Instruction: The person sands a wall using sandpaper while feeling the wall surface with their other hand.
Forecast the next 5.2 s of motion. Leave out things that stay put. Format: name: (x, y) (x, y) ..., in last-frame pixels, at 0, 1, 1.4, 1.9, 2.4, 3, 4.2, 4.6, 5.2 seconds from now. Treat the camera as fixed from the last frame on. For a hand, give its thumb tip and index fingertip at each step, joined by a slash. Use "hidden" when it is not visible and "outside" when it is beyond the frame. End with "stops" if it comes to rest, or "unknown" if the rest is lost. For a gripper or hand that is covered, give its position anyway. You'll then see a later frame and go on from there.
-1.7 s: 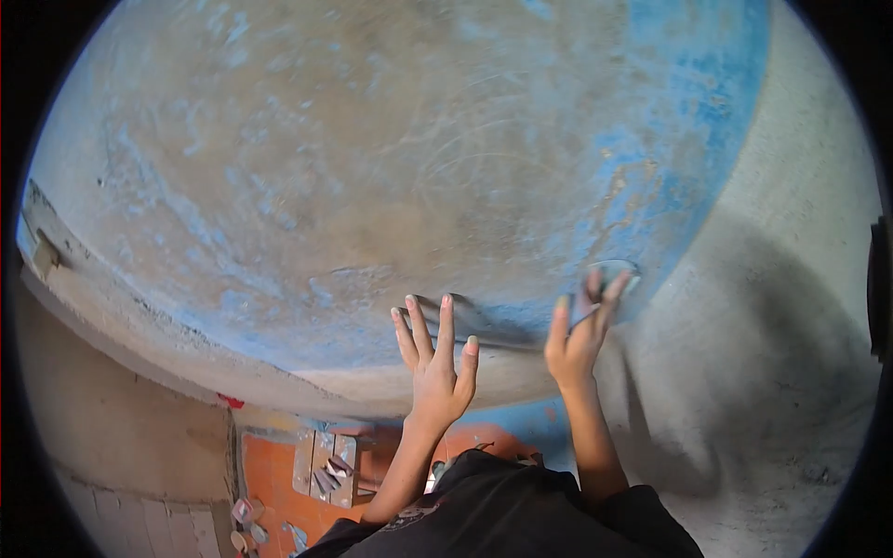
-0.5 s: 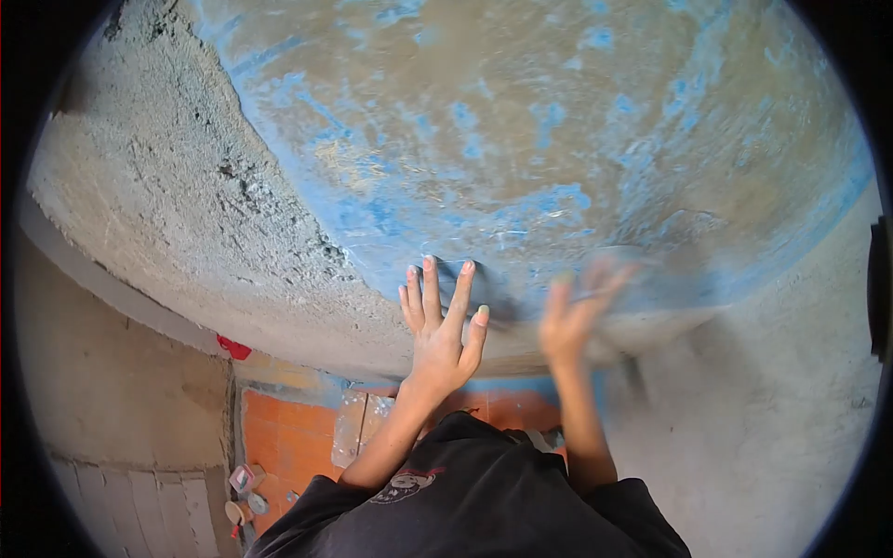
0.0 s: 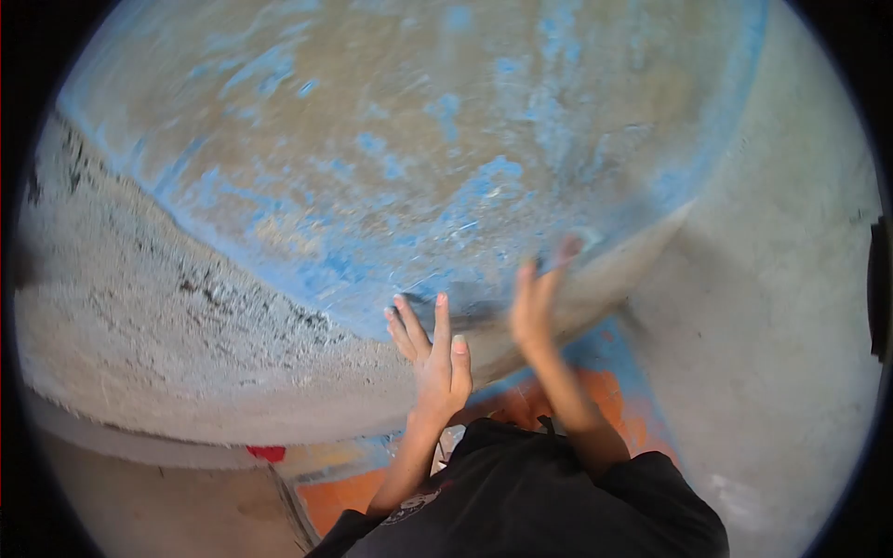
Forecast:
folded gray-blue sandpaper: (569, 250) (583, 255) (643, 220) (706, 163) (759, 57) (639, 19) (595, 166) (534, 151) (607, 206)
left hand: (460, 341)/(435, 297) (482, 327)/(459, 281) (517, 306)/(487, 259) (624, 235)/(597, 198) (677, 148)/(652, 107) (693, 81)/(653, 6) (614, 151)/(580, 164) (560, 126)/(508, 151) (625, 193)/(589, 206)
right hand: (525, 265)/(564, 237) (553, 255)/(579, 243) (623, 211)/(642, 208) (678, 168)/(696, 153) (723, 81)/(726, 47) (661, 118)/(638, 81) (692, 136)/(674, 121) (695, 140)/(679, 126) (709, 146)/(693, 125)

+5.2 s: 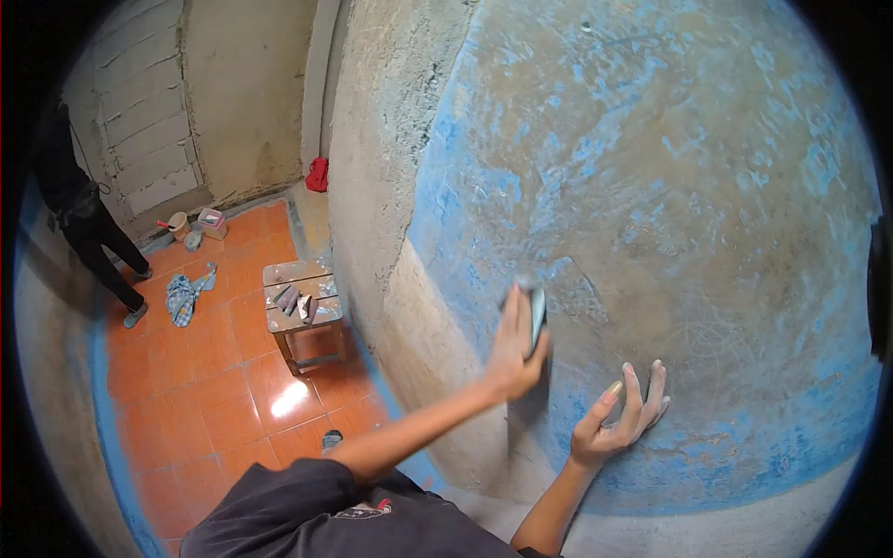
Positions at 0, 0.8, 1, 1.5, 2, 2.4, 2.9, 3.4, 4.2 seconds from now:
folded gray-blue sandpaper: (529, 312) (457, 174) (478, 283) (463, 260) (475, 274) (499, 354) (530, 391) (542, 381) (564, 373)
left hand: (546, 335)/(524, 292) (487, 205)/(459, 177) (491, 299)/(478, 262) (478, 275)/(463, 244) (488, 296)/(475, 259) (509, 378)/(501, 339) (541, 420)/(527, 376) (554, 408)/(540, 365) (559, 418)/(567, 359)
right hand: (614, 392)/(630, 367) (546, 331)/(565, 307) (518, 268)/(534, 244) (503, 255)/(520, 232) (524, 282)/(543, 256) (606, 369)/(639, 350) (602, 389)/(627, 370) (602, 395)/(613, 376) (593, 397)/(606, 375)

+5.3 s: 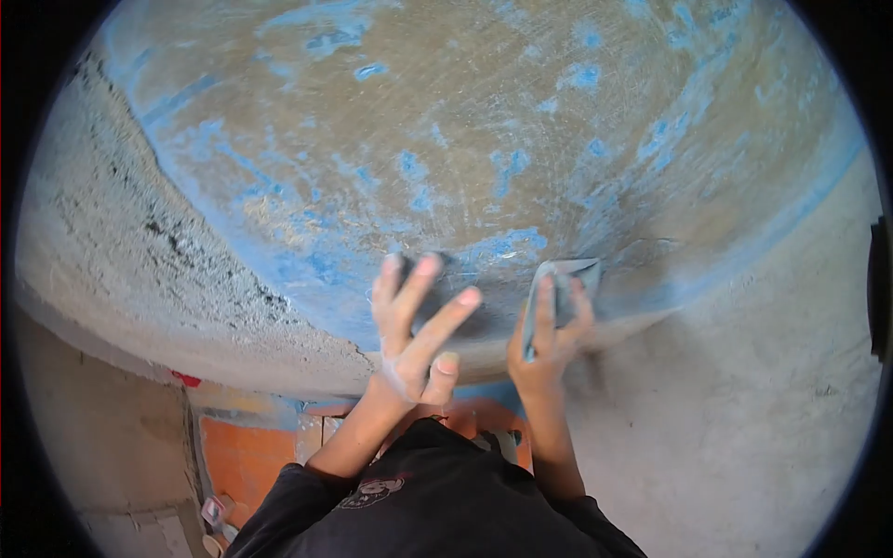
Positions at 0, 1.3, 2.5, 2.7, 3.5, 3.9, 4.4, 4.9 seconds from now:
folded gray-blue sandpaper: (562, 293) (580, 287) (531, 306) (562, 288) (556, 286) (527, 297) (518, 307) (672, 293)
left hand: (451, 365)/(460, 287) (457, 318)/(454, 267) unknown
right hand: (525, 312)/(538, 278) (531, 292)/(573, 257) (483, 311)/(519, 277) (505, 300)/(549, 264) (492, 298)/(547, 264) (466, 317)/(508, 274) (484, 326)/(505, 286) (638, 292)/(673, 277)

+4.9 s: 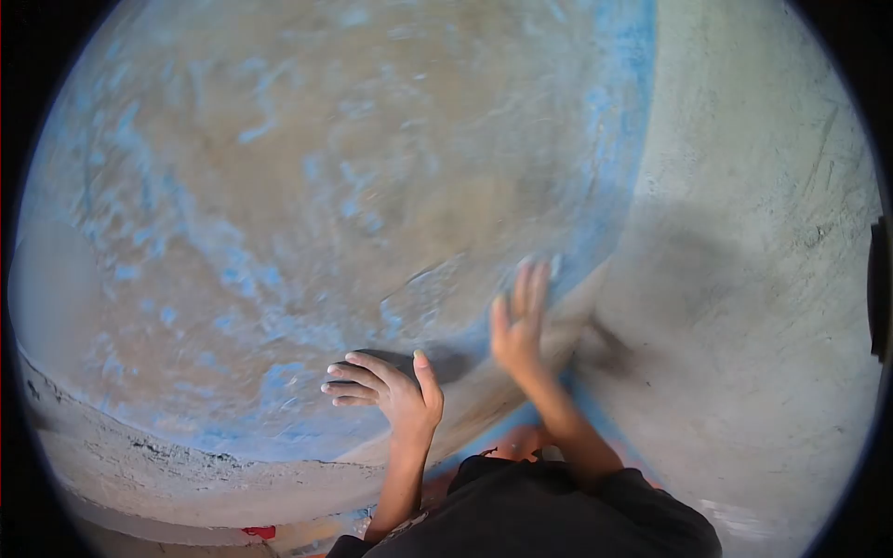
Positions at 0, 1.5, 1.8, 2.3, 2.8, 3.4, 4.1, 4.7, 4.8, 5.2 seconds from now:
folded gray-blue sandpaper: (534, 279) (584, 223) (537, 283) (424, 332) (376, 352) (353, 390) (355, 371) (371, 405) (414, 373) (477, 322)
left hand: (419, 356)/(347, 352) (501, 310)/(457, 287) (427, 344)/(381, 326) (314, 424)/(272, 409) (316, 432)/(276, 416) (323, 432)/(286, 413) (323, 434)/(295, 411) (319, 434)/(289, 408) (319, 433)/(286, 408) (356, 409)/(309, 386)
right hand: (495, 304)/(524, 265) (556, 248)/(575, 205) (508, 307)/(528, 260) (391, 374)/(406, 321) (344, 387)/(358, 340) (329, 411)/(335, 371) (329, 403)/(336, 358) (355, 427)/(363, 387) (381, 400)/(402, 357) (441, 353)/(466, 309)

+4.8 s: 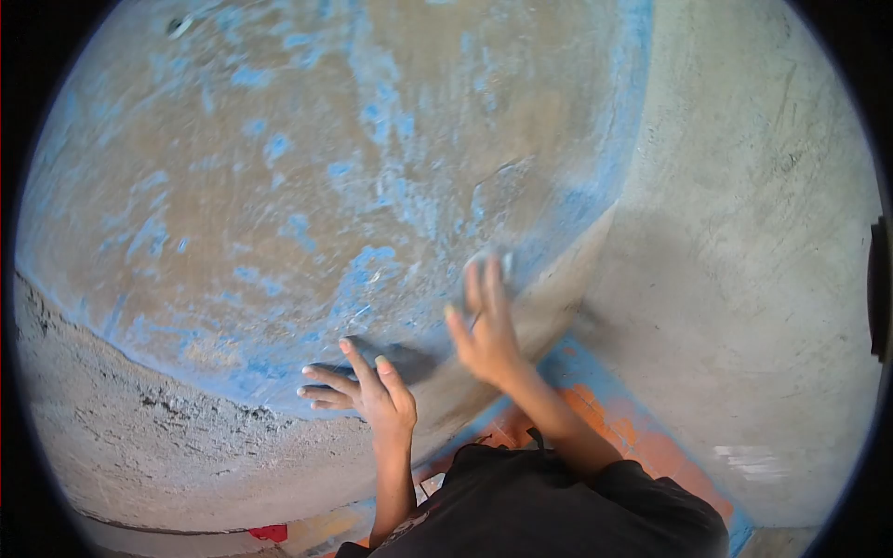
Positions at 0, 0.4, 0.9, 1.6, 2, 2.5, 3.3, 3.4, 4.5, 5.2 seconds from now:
folded gray-blue sandpaper: (486, 278) (532, 233) (612, 149) (566, 184) (509, 201) (410, 307) (412, 319) (446, 265) (502, 251) (477, 282)
left hand: (380, 363)/(341, 338) (428, 322)/(375, 302) (534, 235)/(496, 207) (527, 217)/(496, 193) (472, 287)/(431, 276) (360, 375)/(318, 356) (360, 383)/(305, 381) (362, 380)/(305, 382) (417, 357)/(378, 331) (417, 366)/(387, 337)
right hand: (451, 313)/(474, 263) (502, 266)/(523, 221) (587, 168)/(608, 136) (555, 224)/(553, 175) (498, 257)/(485, 208) (419, 337)/(378, 310) (410, 349)/(382, 316) (410, 318)/(404, 274) (463, 274)/(497, 229) (439, 314)/(467, 269)

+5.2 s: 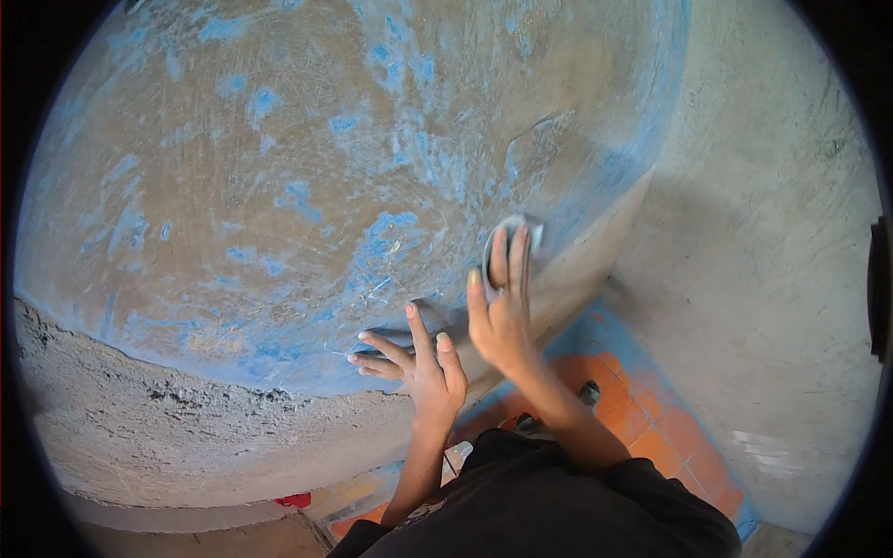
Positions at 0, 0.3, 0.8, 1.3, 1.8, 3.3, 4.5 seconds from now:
folded gray-blue sandpaper: (511, 248) (496, 276) (507, 273) (626, 155) hidden (611, 184) (499, 239)
left hand: (443, 341)/(411, 309) (443, 339)/(411, 308) (455, 321)/(417, 293) (541, 242)/(481, 222) (592, 186)/(540, 176) (510, 258)/(483, 231) (434, 350)/(409, 321)
right hand: (468, 284)/(499, 234) (462, 309)/(485, 260) (476, 306)/(497, 258) (600, 168)/(619, 139) unknown

